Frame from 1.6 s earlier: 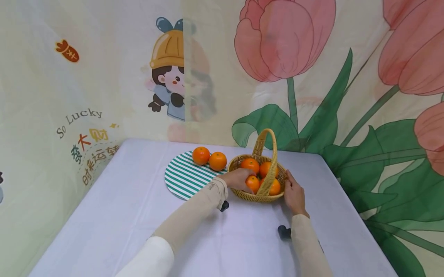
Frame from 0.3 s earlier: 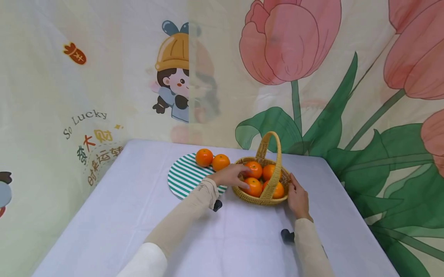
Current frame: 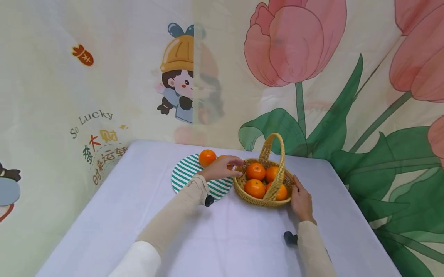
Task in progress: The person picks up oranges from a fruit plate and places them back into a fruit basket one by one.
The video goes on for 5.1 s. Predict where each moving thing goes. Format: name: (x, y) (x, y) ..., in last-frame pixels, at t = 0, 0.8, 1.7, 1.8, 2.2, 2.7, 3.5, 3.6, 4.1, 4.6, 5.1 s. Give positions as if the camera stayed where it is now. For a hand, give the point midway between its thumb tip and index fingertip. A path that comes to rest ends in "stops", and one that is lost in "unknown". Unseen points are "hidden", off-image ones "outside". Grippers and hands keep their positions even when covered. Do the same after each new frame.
deep orange mandarin: (207, 158) (207, 158) (207, 158) (207, 157) (204, 157) (202, 153) (227, 153) (230, 155) (243, 163) (245, 167) (247, 168)
left hand: (242, 169) (207, 150) (207, 155) (207, 155) (205, 154) (202, 151) (228, 150) (231, 152) (244, 161) (246, 165) (247, 166)

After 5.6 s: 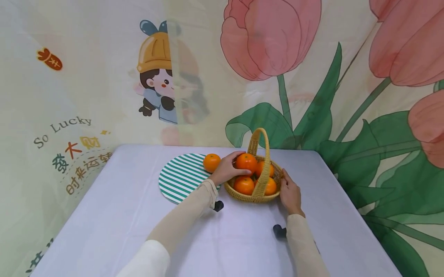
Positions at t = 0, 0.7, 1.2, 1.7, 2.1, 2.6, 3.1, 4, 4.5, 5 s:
deep orange mandarin: (246, 164) (263, 165) (274, 167) (277, 168) (279, 171) stops
left hand: (247, 161) (264, 163) (275, 164) (278, 165) (280, 168) (280, 168) (278, 166) (234, 152) (208, 154) (209, 160)

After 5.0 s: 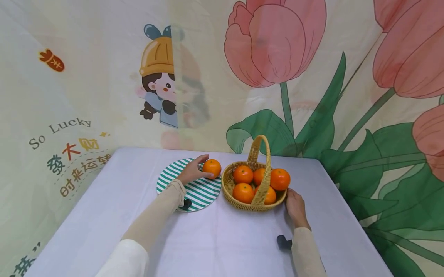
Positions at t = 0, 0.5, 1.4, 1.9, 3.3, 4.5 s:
light orange mandarin: (212, 168) (211, 168) (211, 165) (218, 164) (232, 171) (232, 175)
left hand: (209, 165) (212, 166) (212, 163) (219, 161) (233, 169) (233, 173)

